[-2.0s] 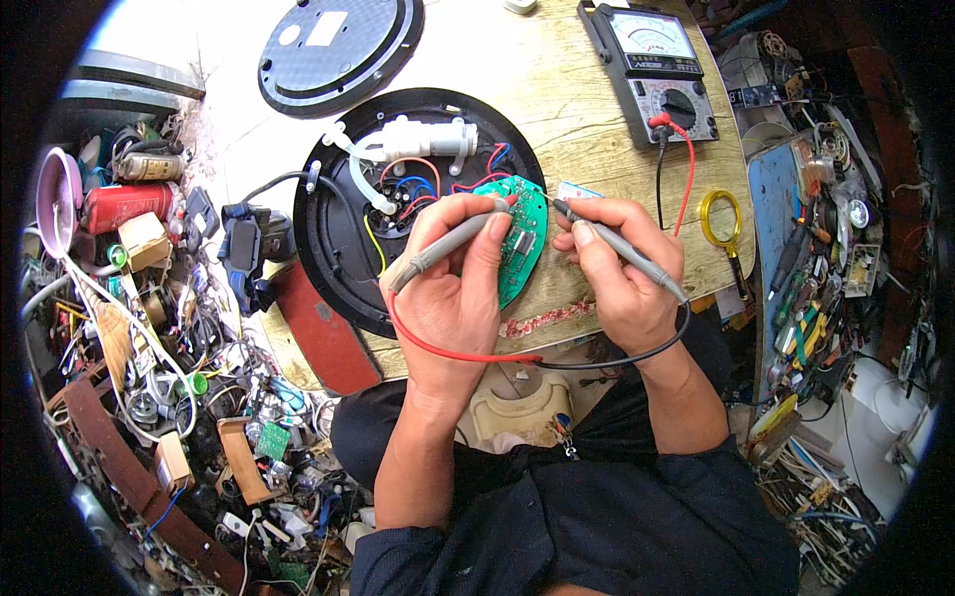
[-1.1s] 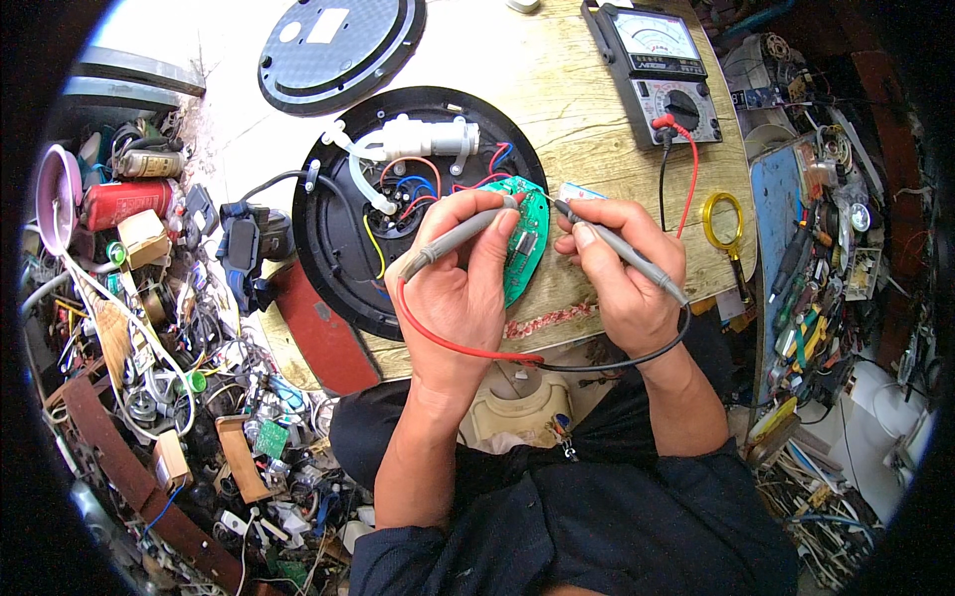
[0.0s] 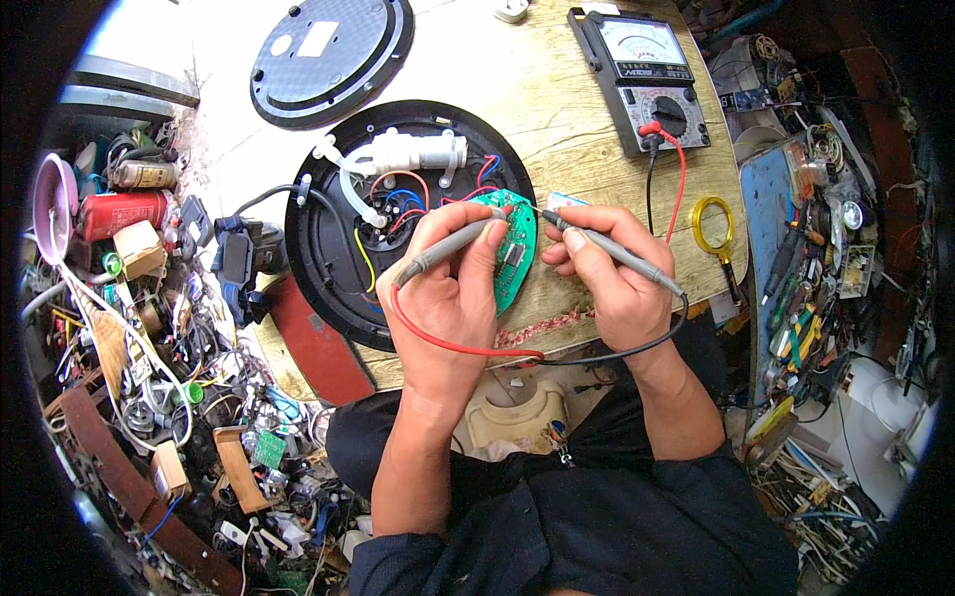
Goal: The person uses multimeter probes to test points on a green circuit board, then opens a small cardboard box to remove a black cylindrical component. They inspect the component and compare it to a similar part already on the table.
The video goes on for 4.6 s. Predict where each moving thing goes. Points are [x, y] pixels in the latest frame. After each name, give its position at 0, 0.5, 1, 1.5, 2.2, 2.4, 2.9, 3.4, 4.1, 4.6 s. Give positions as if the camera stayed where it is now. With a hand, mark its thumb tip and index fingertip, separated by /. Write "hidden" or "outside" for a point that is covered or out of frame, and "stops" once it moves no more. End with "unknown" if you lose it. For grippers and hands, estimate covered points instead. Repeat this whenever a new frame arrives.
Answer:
grey multimeter probe with red lead: [452, 244] [446, 246] [452, 297] [561, 355] [579, 387] [593, 388] [618, 381] [616, 418] [301, 435] [288, 463]
grey multimeter probe with black lead: [613, 250] [610, 253] [622, 252] [631, 250] [638, 280] [702, 294] [659, 318] [667, 243] [774, 252] [738, 307]
left hand: [494, 225]/[487, 218] [494, 224]/[487, 217] [502, 250]/[479, 225] [580, 333]/[571, 309] [587, 338]/[592, 316] [585, 332]/[592, 319] [579, 340]/[620, 297] [654, 403]/[660, 353] [279, 526]/[280, 274] [272, 531]/[243, 288]
right hand: [571, 238]/[564, 217] [572, 236]/[562, 215] [583, 230]/[574, 199] [595, 228]/[597, 190] [607, 239]/[621, 201] [666, 228]/[677, 191] [640, 245]/[658, 225] [650, 204]/[662, 181] [770, 194]/[731, 158] [726, 260]/[691, 185]

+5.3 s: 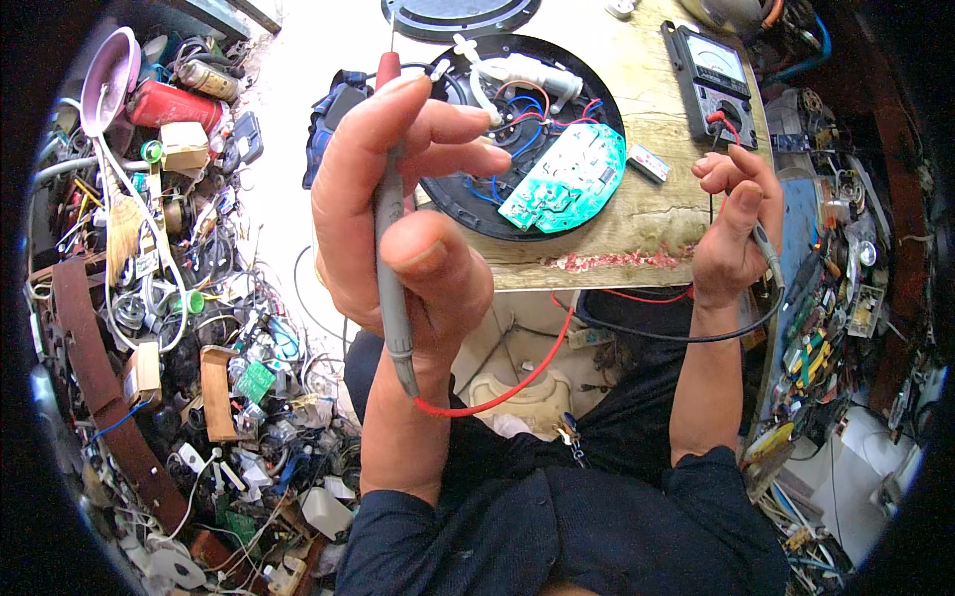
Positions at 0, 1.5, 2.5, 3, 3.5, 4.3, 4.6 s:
grey multimeter probe with red lead: [391, 223] [392, 229] [419, 236] [383, 251] [399, 193] [464, 190] [472, 194]
grey multimeter probe with black lead: [762, 243] [744, 253] [735, 269] [698, 237] [617, 281] stops
left hand: [417, 278]/[391, 63] [429, 281]/[390, 65] [479, 172]/[414, 57] [446, 183]/[400, 65] [474, 174]/[481, 176] [513, 197]/[501, 199] [517, 198]/[506, 204]
right hand: [748, 189]/[730, 147] [724, 199]/[715, 154] [714, 220]/[703, 161] [718, 263]/[699, 158] [573, 264]/[586, 232] [572, 259]/[582, 243] [567, 258]/[577, 242]

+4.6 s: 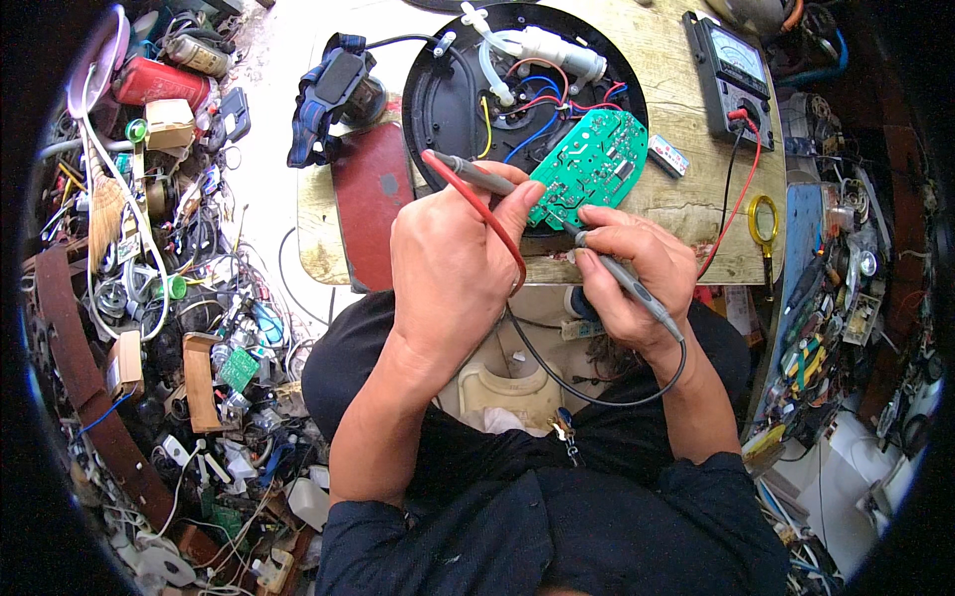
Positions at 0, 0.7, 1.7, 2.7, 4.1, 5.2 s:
grey multimeter probe with red lead: [480, 177] [484, 178] [471, 191] [464, 195] [560, 286] [597, 312]
grey multimeter probe with black lead: [628, 280] [624, 281] [608, 286] [603, 299] [621, 304] [644, 324]
left hand: [533, 185]/[518, 190] [532, 188]/[520, 193] [526, 191]/[513, 196] [521, 192]/[508, 197] [608, 245]/[613, 211] [618, 281]/[640, 240]
right hand: [581, 252]/[594, 236] [579, 253]/[592, 236] [572, 256]/[584, 244] [565, 260]/[580, 245] [578, 269]/[622, 253] [580, 274]/[645, 213]

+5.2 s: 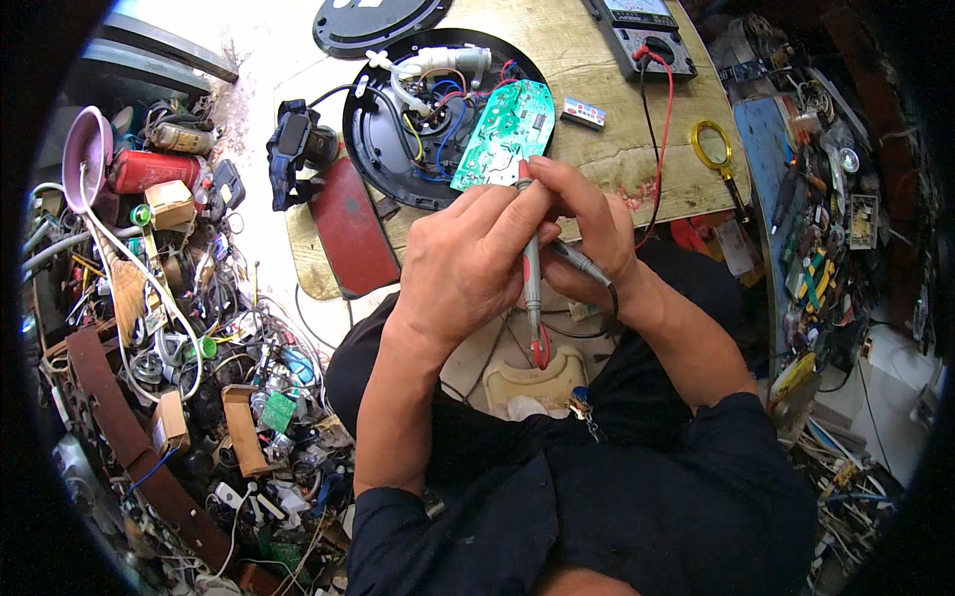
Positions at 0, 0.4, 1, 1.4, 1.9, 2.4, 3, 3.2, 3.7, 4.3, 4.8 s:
grey multimeter probe with red lead: [531, 261] [521, 242] [567, 224] [564, 304] [618, 197] [559, 216] [561, 221] stops
grey multimeter probe with black lead: [577, 261] [590, 245] [581, 181] [511, 201] [362, 196] [387, 186] [394, 182] [398, 181] stops
left hand: [545, 229]/[548, 188] [509, 200]/[518, 155] [503, 206]/[509, 158] [526, 248]/[551, 208] [401, 169]/[420, 140] [432, 165]/[438, 169] [436, 166]/[440, 175] [438, 169]/[441, 176] [439, 172]/[441, 177] stops
right hand: [514, 234]/[534, 161] [540, 225]/[548, 192] [529, 255]/[542, 205] [532, 268]/[521, 242] [602, 229]/[584, 166] [525, 210]/[527, 187] [530, 215]/[528, 196] stops

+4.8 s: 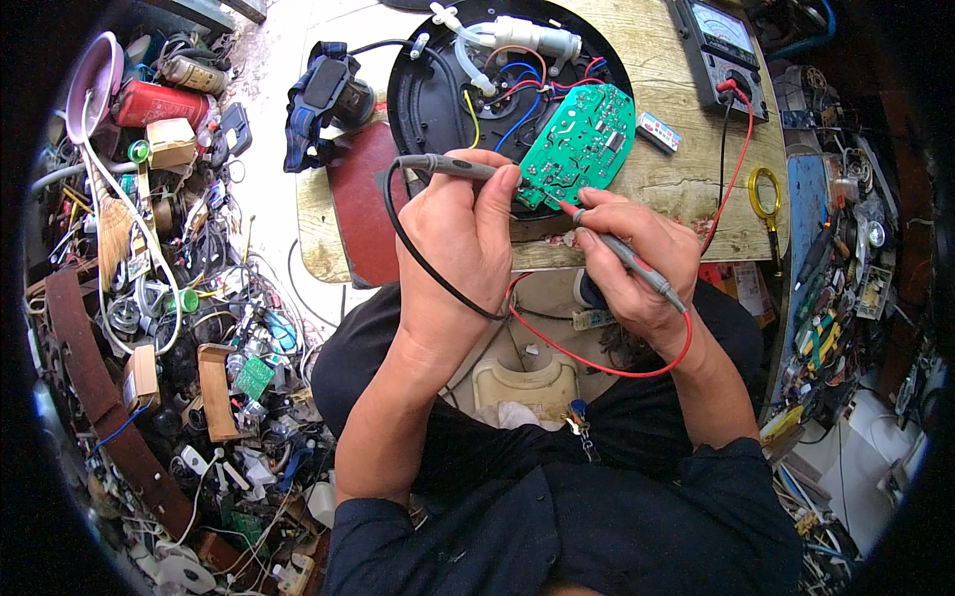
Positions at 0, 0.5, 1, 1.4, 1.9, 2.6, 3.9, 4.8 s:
grey multimeter probe with red lead: [621, 252] [620, 252] [615, 256] [608, 261] [605, 260] [616, 261] [628, 324] [645, 84]
grey multimeter probe with black lead: [455, 167] [452, 167] [451, 176] [451, 176] [450, 176] [460, 166] [591, 368] [636, 69]
left hand: [506, 169]/[500, 175] [503, 169]/[500, 175] [501, 172]/[498, 175] [503, 173]/[499, 175] [504, 173]/[498, 178] [510, 167]/[501, 174] [610, 280]/[607, 248] [651, 91]/[652, 118]
right hand: [588, 233]/[591, 214] [584, 233]/[589, 216] [584, 237]/[589, 219] [580, 240]/[585, 225] [579, 240]/[582, 223] [580, 241]/[588, 221] [570, 292]/[582, 268] [812, 229]/[785, 194]

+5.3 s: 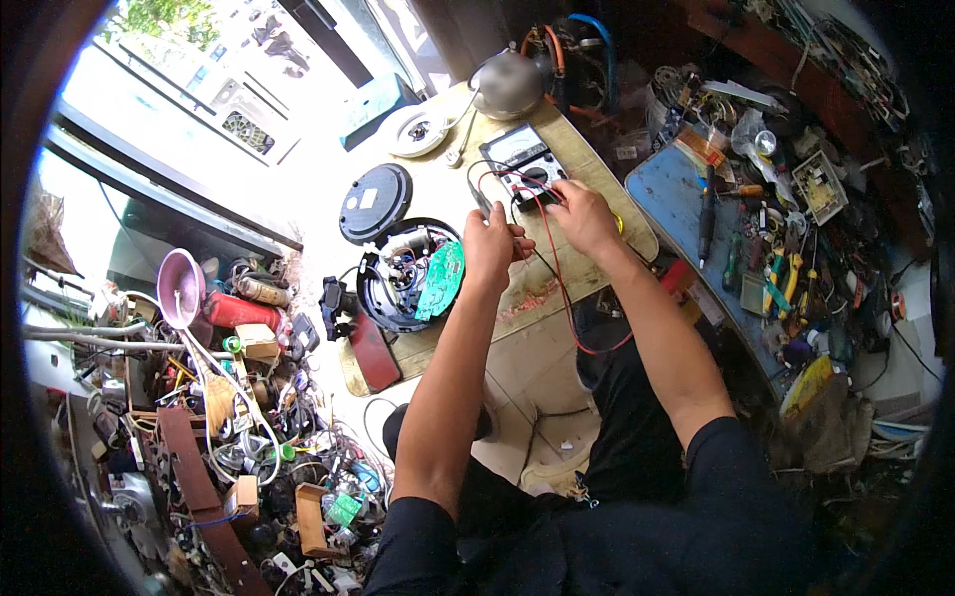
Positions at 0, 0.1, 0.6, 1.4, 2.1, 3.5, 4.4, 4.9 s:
grey multimeter probe with red lead: [488, 210] [490, 215] [534, 261] [559, 275] [582, 291] hidden [572, 293] hidden
grey multimeter probe with black lead: [482, 209] [484, 213] [527, 263] [552, 276] [572, 293] hidden [564, 297] hidden
small white rectangular component with red and blue label: [489, 252] [489, 252] [489, 252] [489, 252] [489, 252] [510, 249] [519, 268] [516, 265]
left hand: [500, 205]/[503, 219] [502, 211]/[504, 228] [553, 259]/[556, 287] [585, 280]/[569, 303] [614, 299]/[588, 315] [447, 416]/[436, 416] [468, 418]/[455, 418] [506, 385]/[496, 375]
right hand: [547, 202]/[555, 185] [544, 203]/[545, 192] [578, 219]/[574, 211] [629, 224]/[627, 207] [651, 329]/[654, 310] [525, 250]/[520, 242] [546, 345]/[549, 330] [515, 271]/[517, 250]

